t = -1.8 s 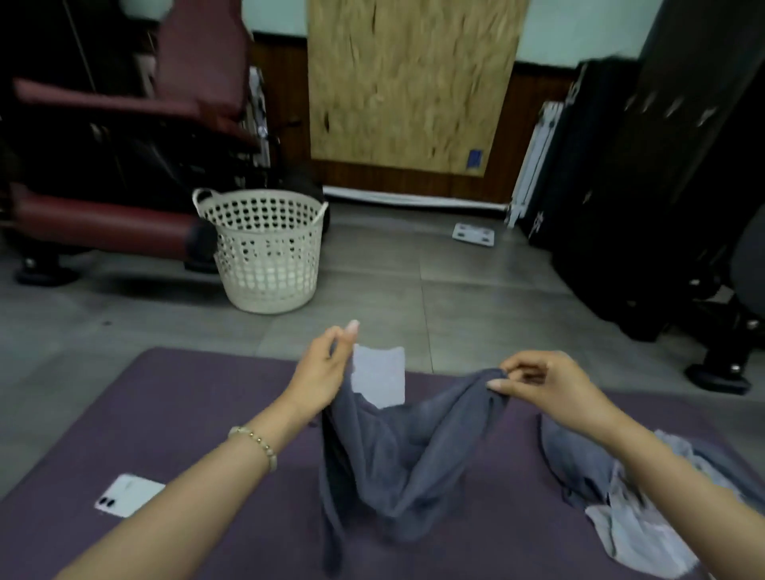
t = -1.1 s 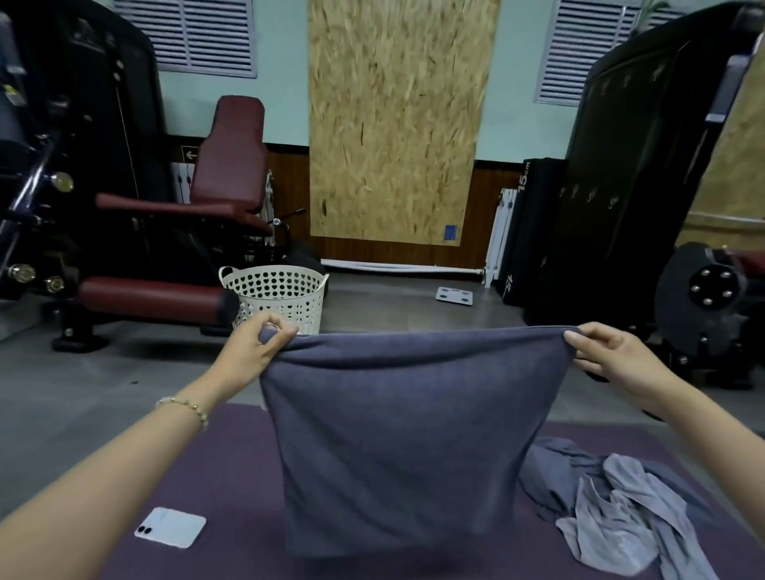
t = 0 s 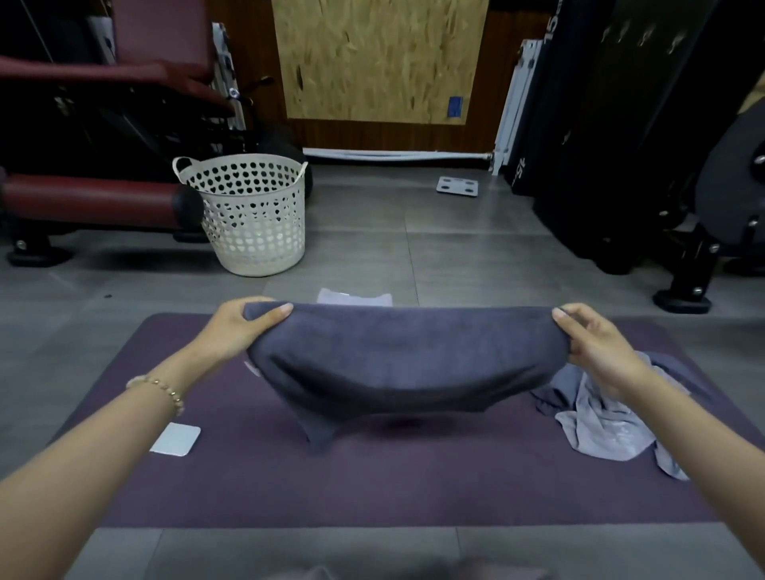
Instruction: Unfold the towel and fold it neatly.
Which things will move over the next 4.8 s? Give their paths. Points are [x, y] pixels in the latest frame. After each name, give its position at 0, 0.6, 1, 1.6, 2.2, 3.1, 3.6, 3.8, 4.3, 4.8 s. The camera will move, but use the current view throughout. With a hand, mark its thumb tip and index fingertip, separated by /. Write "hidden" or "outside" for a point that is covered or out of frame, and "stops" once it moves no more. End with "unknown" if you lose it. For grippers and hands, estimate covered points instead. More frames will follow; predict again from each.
dark gray towel: [406, 365] [397, 344] [396, 361] [389, 447] [385, 453] [386, 432] stops
left hand: [291, 308]/[294, 314] [299, 255]/[296, 269] [302, 334]/[303, 341] [319, 423]/[317, 421] [317, 397]/[315, 397] [333, 394]/[332, 404] [323, 386]/[324, 391] [330, 390]/[324, 400] [307, 441]/[310, 449] [322, 453]/[301, 453]
right hand: [555, 306]/[551, 317] [523, 263]/[519, 272] [509, 336]/[508, 351] [471, 426]/[473, 429] [458, 408]/[459, 412] [447, 407]/[453, 409] [458, 400]/[458, 402] [451, 399]/[455, 409] [457, 447]/[457, 454] [401, 449]/[403, 435]

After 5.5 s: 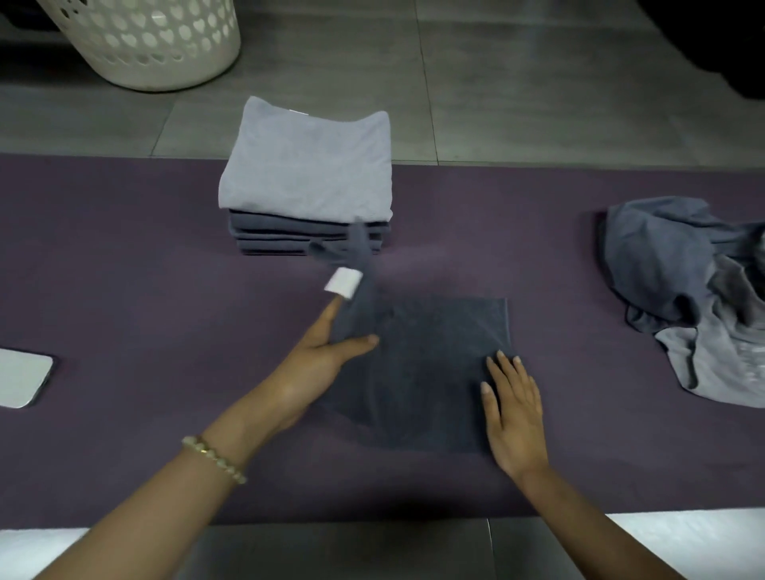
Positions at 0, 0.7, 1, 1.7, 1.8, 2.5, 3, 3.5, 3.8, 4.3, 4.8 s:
dark gray towel: [412, 365] [446, 375] [441, 382] [436, 390] [445, 370] [390, 326] [386, 360] [391, 281] [330, 121] [320, 187] [312, 179]
left hand: [378, 337]/[372, 291] [442, 382]/[427, 358] [460, 333]/[440, 297] [478, 335]/[452, 323] [507, 320]/[494, 321] [349, 313]/[344, 310] [350, 366]/[335, 369] [315, 244]/[323, 230] [228, 43]/[238, 42] [237, 178]/[230, 184] [410, 177]/[390, 152]
right hand: [488, 384]/[489, 356] [501, 348]/[511, 367] [503, 354]/[519, 380] [511, 373]/[519, 380] [515, 376]/[527, 371] [473, 348]/[474, 326] [440, 368]/[450, 376] [448, 264]/[449, 241] [379, 89]/[385, 58] [373, 194]/[383, 185] [600, 245]/[614, 227]

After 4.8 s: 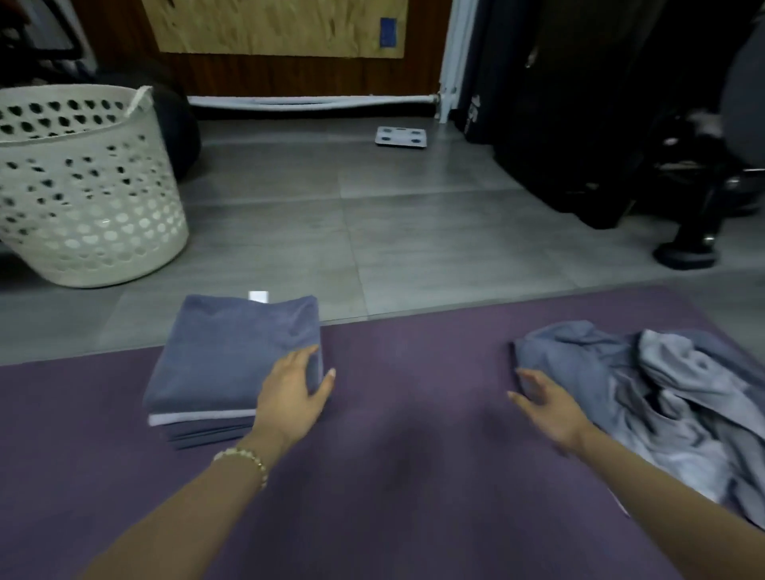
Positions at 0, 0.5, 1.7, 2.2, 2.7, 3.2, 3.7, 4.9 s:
light gray towel: [693, 413] [693, 413] [702, 432] [638, 472] [385, 495] hidden hidden hidden
left hand: [331, 369]/[313, 345] [514, 466]/[487, 430] [518, 499]/[509, 482] [496, 455]/[491, 468] [286, 20]/[365, 111] unknown
right hand: [507, 397]/[516, 375] [644, 499]/[672, 487] [629, 504]/[640, 516] [484, 533]/[482, 528] [423, 414]/[440, 391] unknown

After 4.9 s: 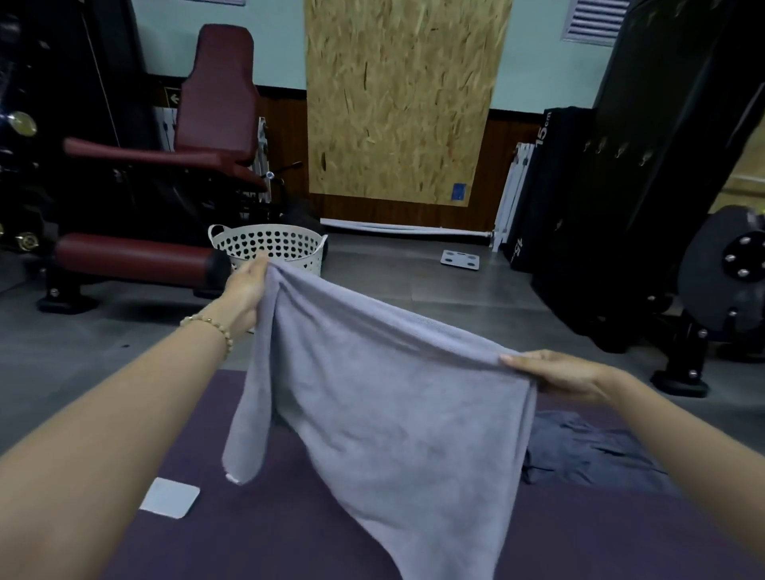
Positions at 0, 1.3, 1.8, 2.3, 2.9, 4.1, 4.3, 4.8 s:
light gray towel: [394, 413] [381, 470] [378, 476] [406, 474] [433, 520] [456, 500] [471, 494] [498, 512]
left hand: [266, 252]/[281, 262] [338, 459]/[339, 467] [438, 469]/[435, 478] [534, 478]/[540, 469] [486, 465]/[470, 462] [510, 449]/[504, 456] [501, 402]/[494, 413] [558, 436]/[545, 408]
right hand: [496, 365]/[490, 382] [447, 489]/[445, 495] [465, 485]/[463, 484] [560, 490]/[536, 497] [532, 534]/[557, 555] [569, 513]/[559, 533] [619, 561]/[593, 557] [621, 571]/[613, 577]

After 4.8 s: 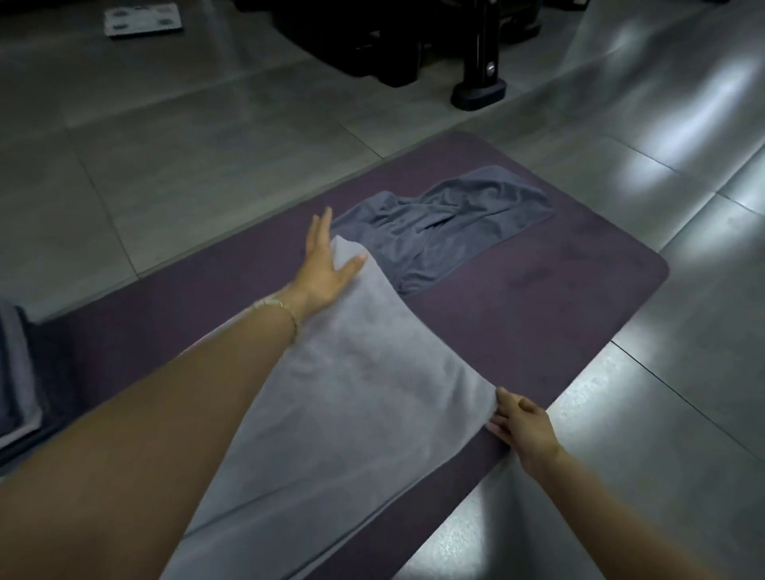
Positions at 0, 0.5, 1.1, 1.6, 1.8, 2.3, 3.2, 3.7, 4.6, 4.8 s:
light gray towel: [329, 419] [193, 458] [231, 478] [97, 576] [93, 570] outside outside outside [264, 443] [269, 443]
left hand: [364, 255]/[329, 214] [318, 413]/[298, 382] outside outside outside outside outside outside [330, 423]/[352, 439] [338, 429]/[349, 466]
right hand: [499, 385]/[492, 398] [441, 385]/[450, 362] outside outside outside outside outside [51, 531]/[46, 562] [463, 412]/[471, 396] [472, 403]/[482, 394]

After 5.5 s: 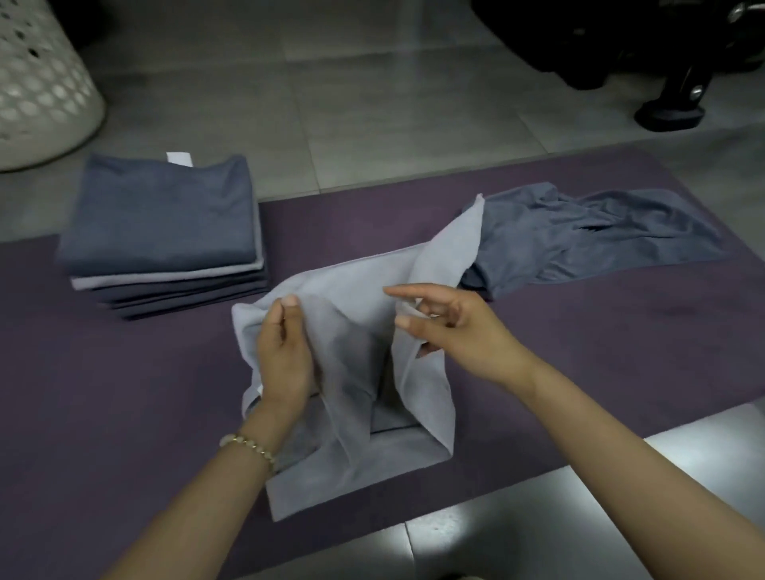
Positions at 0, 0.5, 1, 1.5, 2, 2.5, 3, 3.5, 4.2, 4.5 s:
light gray towel: [359, 365] [305, 392] [266, 392] [276, 391] [259, 395] [296, 387] [296, 392] [273, 385] [290, 394] [287, 396]
left hand: [287, 294]/[309, 313] [224, 322]/[250, 347] [204, 322]/[247, 325] [206, 319]/[240, 344] [134, 323]/[138, 366] [273, 372]/[269, 356] [269, 360]/[252, 339] [237, 365]/[213, 389] [280, 421]/[277, 383] [277, 428]/[272, 390]
right hand: [398, 320]/[384, 296] [268, 357]/[270, 346] [214, 321]/[212, 321] [226, 325]/[236, 337] [281, 401]/[314, 383] [342, 316]/[368, 281] [335, 329]/[340, 320] [366, 275]/[367, 276] [301, 380]/[330, 381] [294, 374]/[300, 383]

